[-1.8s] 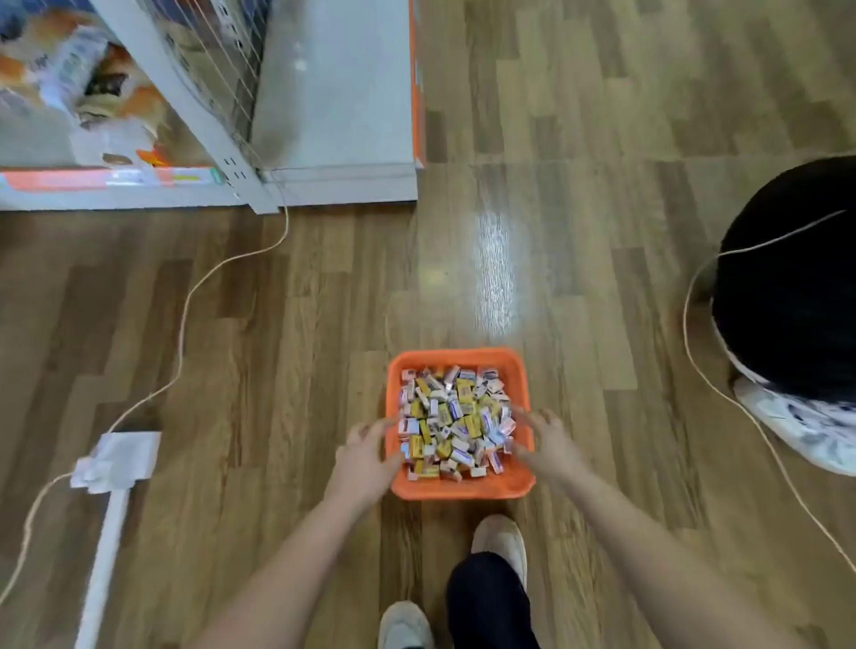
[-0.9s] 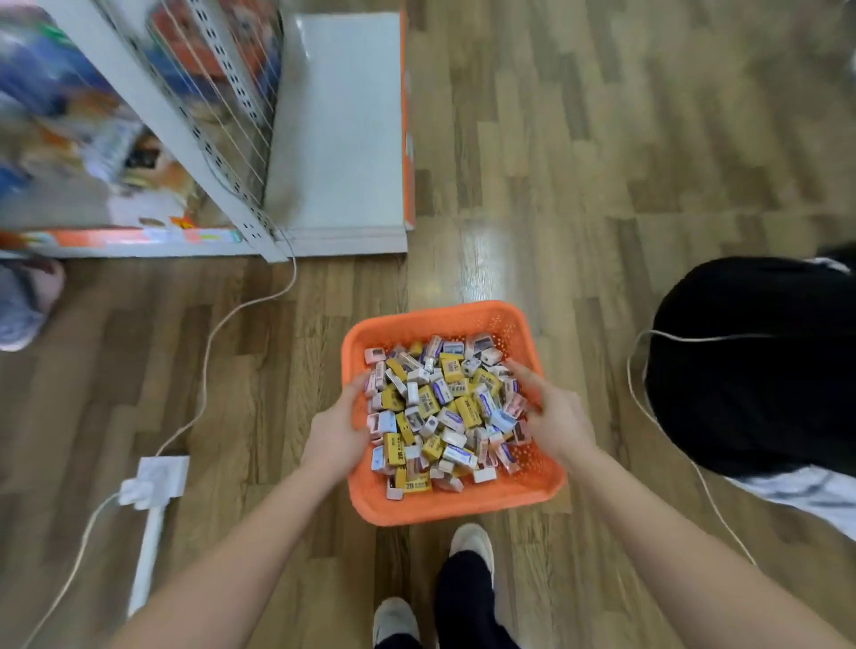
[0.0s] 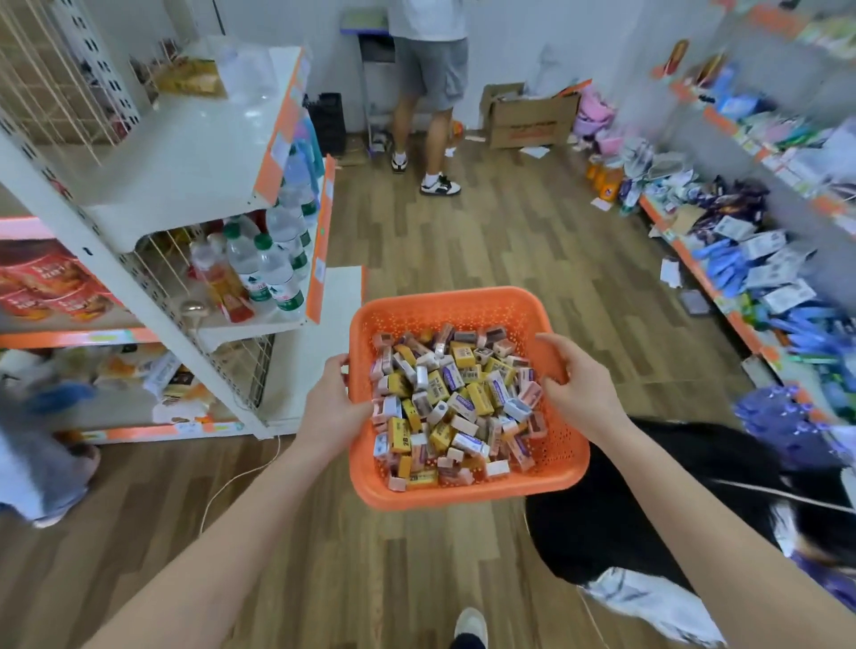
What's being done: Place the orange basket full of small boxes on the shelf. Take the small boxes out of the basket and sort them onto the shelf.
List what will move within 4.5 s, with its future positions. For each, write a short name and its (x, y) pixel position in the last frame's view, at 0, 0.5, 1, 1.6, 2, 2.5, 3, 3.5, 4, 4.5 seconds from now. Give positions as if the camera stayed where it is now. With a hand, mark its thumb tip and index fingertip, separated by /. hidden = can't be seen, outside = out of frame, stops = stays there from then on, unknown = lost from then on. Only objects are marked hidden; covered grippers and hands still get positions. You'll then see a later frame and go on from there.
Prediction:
orange plastic basket of small boxes: (464, 396) (456, 228) (428, 109) (361, 45) (272, 18) (225, 77) (217, 101) stops
left hand: (397, 397)/(362, 359) (387, 224)/(370, 178) (374, 101)/(357, 73) (319, 47)/(288, 22) (222, 34)/(195, 2) (192, 103)/(142, 95) (175, 130)/(137, 130) (183, 116)/(153, 108) (209, 132)/(185, 133) (198, 131)/(183, 130)
right hand: (546, 378)/(534, 334) (517, 203)/(522, 176) (480, 96)/(468, 71) (386, 21)/(372, 2) outside (219, 65)/(210, 56) (221, 91)/(183, 73) (195, 92)/(170, 88) (218, 125)/(186, 127) (221, 121)/(188, 121)

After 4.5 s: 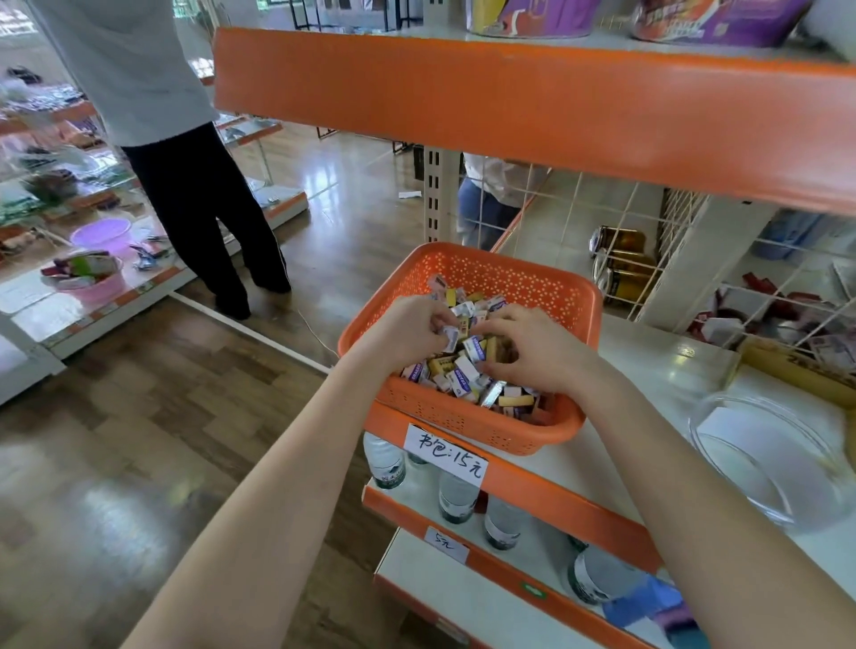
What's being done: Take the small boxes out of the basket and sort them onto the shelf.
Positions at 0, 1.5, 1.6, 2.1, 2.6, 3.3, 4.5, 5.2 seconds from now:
clear round plastic tub: (765, 462) (765, 462) (730, 435) (656, 365) (649, 341) (649, 341) (649, 341) (659, 336)
yellow cardboard tray: (802, 388) (802, 388) (802, 388) (802, 388) (802, 388) (783, 403) (784, 403) (772, 403)
small white box with dark print: hidden (830, 560) (796, 530) (685, 407) (644, 437) (618, 448) stops
small white box: hidden (855, 503) (827, 487) (738, 412) (689, 438) hidden hidden (641, 451)
left hand: (440, 332)/(458, 321) (812, 550)/outside (782, 519)/(834, 517) (677, 405)/(691, 382) (633, 434)/(638, 419) (759, 447)/(781, 416) (748, 429)/(771, 445) (647, 371)/(646, 356)
right hand: (475, 364)/(465, 323) (847, 520)/(847, 471) (824, 504)/(824, 454) (737, 426)/(745, 389) (696, 454)/(692, 421) (843, 496)/(794, 455) outside (807, 449)/(772, 425)

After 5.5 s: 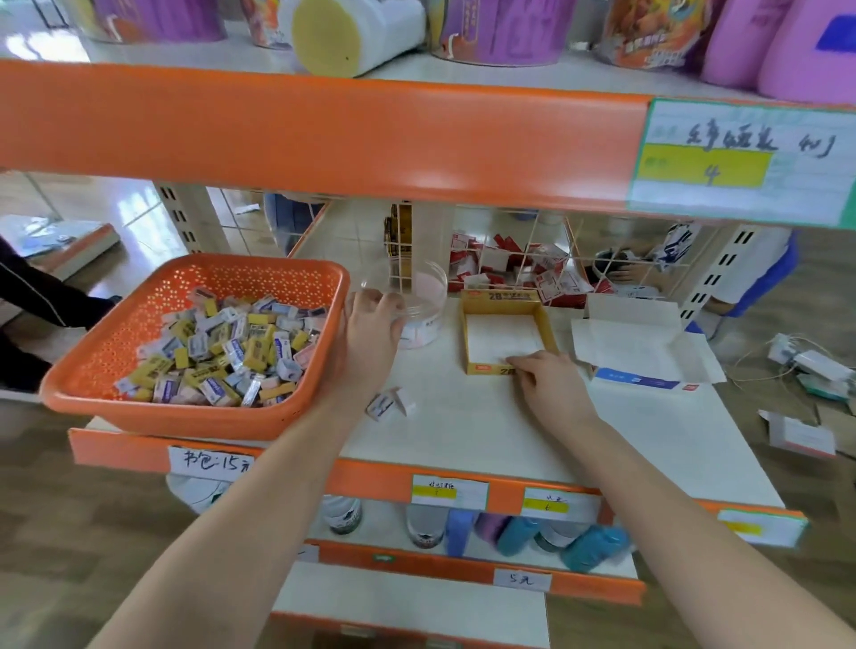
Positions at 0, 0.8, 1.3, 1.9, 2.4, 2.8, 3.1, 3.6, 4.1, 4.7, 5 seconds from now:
small yellow box: hidden hidden hidden hidden hidden (207, 332) (243, 285) (511, 396) (540, 413) (528, 414) (521, 414)
small white and blue box: hidden hidden hidden hidden (239, 307) (238, 305) (321, 293) (605, 381) (641, 427) stops
left hand: (392, 325)/(396, 309) (201, 327)/(180, 268) (165, 371)/(175, 340) (231, 369)/(233, 332) (224, 350)/(222, 311) (234, 342)/(220, 318) (269, 298)/(269, 258) (495, 412)/(529, 381) (519, 419)/(557, 393) (451, 348)/(475, 314) (281, 322)/(297, 287)
right hand: (527, 366)/(507, 355) (340, 310)/(331, 293) (237, 379)/(220, 346) (234, 370)/(229, 336) (240, 311)/(251, 302) (240, 305)/(246, 295) (325, 292)/(333, 280) (593, 381)/(592, 367) (664, 437)/(643, 417) (508, 354)/(500, 338) (383, 333)/(372, 318)

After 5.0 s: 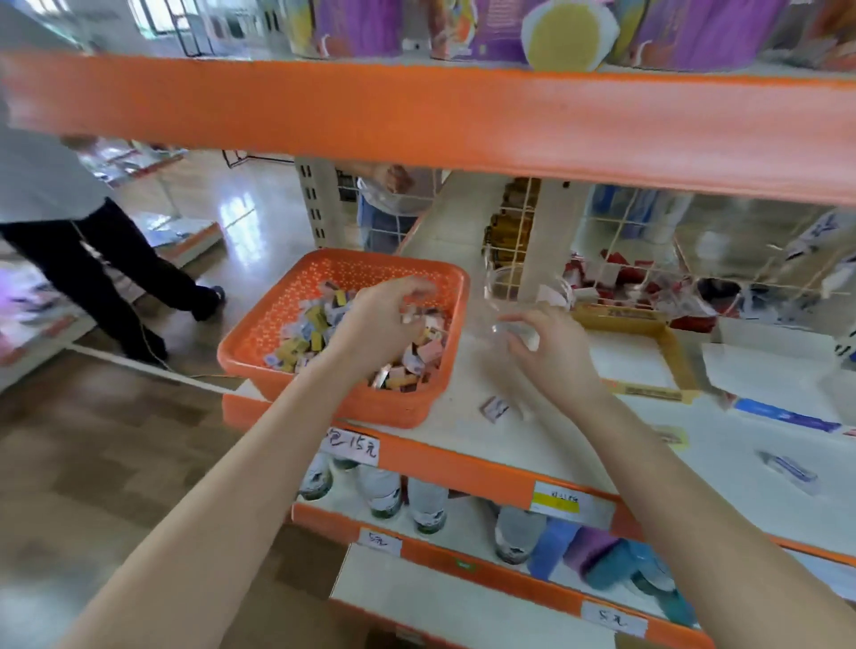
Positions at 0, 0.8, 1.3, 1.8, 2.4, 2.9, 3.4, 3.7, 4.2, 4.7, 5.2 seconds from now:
small yellow box: hidden hidden (357, 323) (560, 324) (643, 444) stops
small yellow box: hidden hidden (397, 311) (607, 302) (682, 437) hidden hidden hidden (673, 448) stops
left hand: (419, 316)/(435, 284) (361, 350)/(358, 335) (355, 335)/(351, 328) (554, 328)/(562, 322) (631, 435)/(641, 427) (504, 317)/(521, 311) (333, 368)/(348, 345) (335, 378)/(352, 352) (345, 367)/(347, 351) (345, 345)/(344, 341) (314, 301)/(320, 298)
right hand: (511, 336)/(499, 320) (374, 365)/(373, 329) (385, 324)/(381, 283) (592, 316)/(608, 277) (664, 424)/(680, 407) (572, 333)/(559, 326) (387, 335)/(372, 310) (373, 355)/(363, 333) (382, 350)/(356, 339) (362, 379)/(351, 348) (355, 379)/(366, 361)

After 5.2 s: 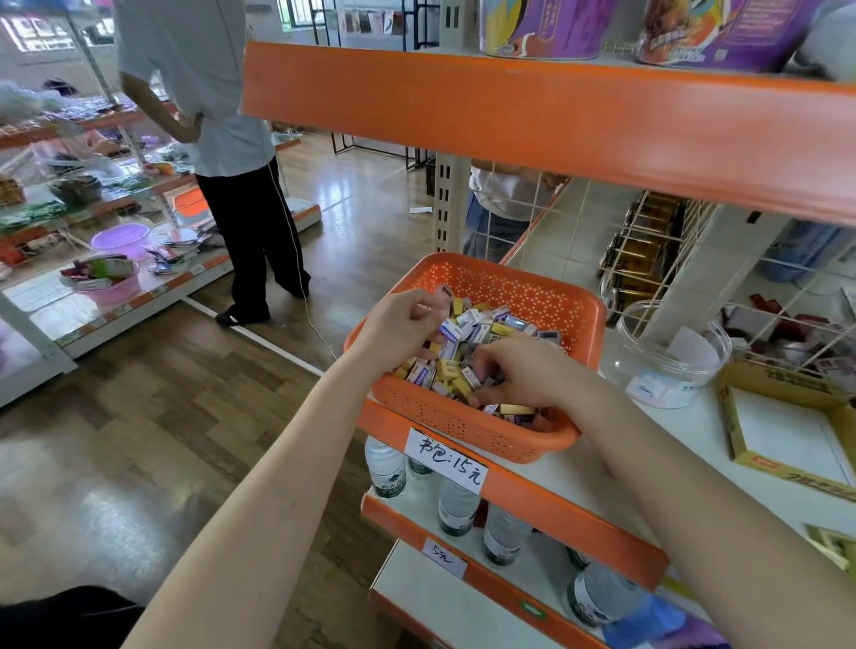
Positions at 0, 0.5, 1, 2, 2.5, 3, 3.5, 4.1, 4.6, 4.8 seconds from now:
small white and blue box: (439, 318) (453, 318) (528, 304) outside hidden hidden hidden hidden outside outside
small white and blue box: hidden (481, 380) (617, 329) outside hidden hidden hidden hidden outside outside
small white and blue box: hidden hidden hidden hidden hidden hidden hidden hidden (517, 346) (539, 334)
left hand: (442, 308)/(446, 306) (436, 303)/(455, 306) (542, 311)/(534, 292) outside outside (479, 353)/(485, 348) (481, 379)/(489, 364) (489, 393)/(495, 373) (489, 375)/(491, 367) (499, 354)/(498, 352)
right hand: (469, 397)/(483, 379) (480, 393)/(454, 372) (605, 332)/(590, 312) outside outside (579, 363)/(561, 336) (504, 408)/(504, 392) (507, 362)/(493, 365) (530, 333)/(513, 333) (559, 326)/(537, 318)

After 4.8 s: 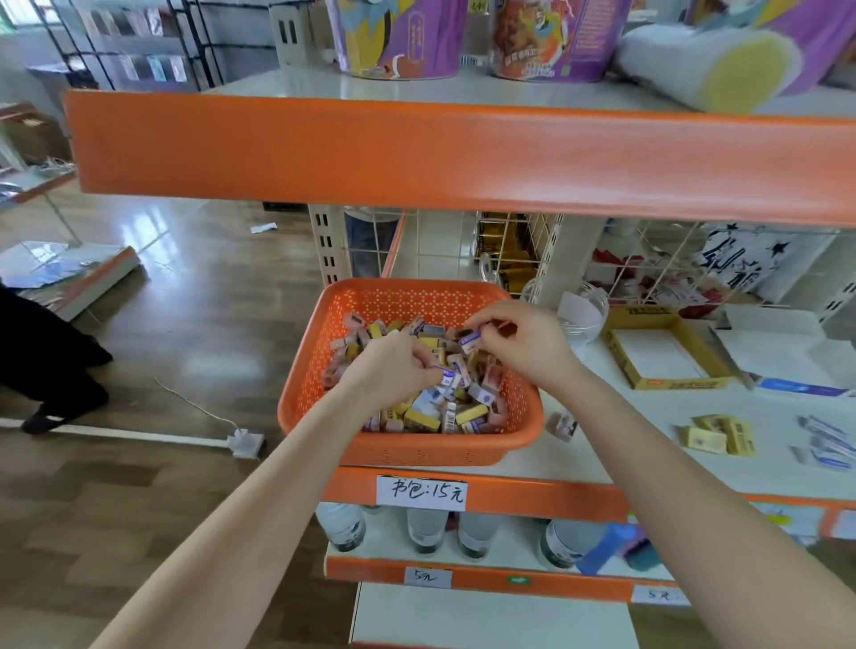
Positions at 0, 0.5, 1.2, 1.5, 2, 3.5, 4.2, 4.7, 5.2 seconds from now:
small white and blue box: (445, 376) (654, 374) outside outside hidden hidden outside stops
small white and blue box: (471, 340) (667, 358) outside outside hidden hidden outside outside hidden
small pale blue box: hidden hidden hidden hidden hidden (448, 393) (571, 342) (594, 409) (593, 405)
small pale blue box: hidden hidden hidden hidden hidden (481, 403) (577, 335) (561, 366) (545, 399)
left hand: (440, 371)/(436, 368) (611, 369)/(611, 361) (809, 417)/(801, 417) (806, 426)/(794, 421) (686, 344)/(684, 333) (418, 387)/(445, 378) (552, 342)/(549, 323) (579, 386)/(587, 375) (477, 340)/(479, 316)
right hand: (486, 327)/(464, 326) (672, 350)/(650, 341) outside outside (731, 368)/(710, 359) (478, 409)/(467, 396) (577, 337)/(578, 326) (613, 384)/(601, 375) (542, 339)/(525, 332)

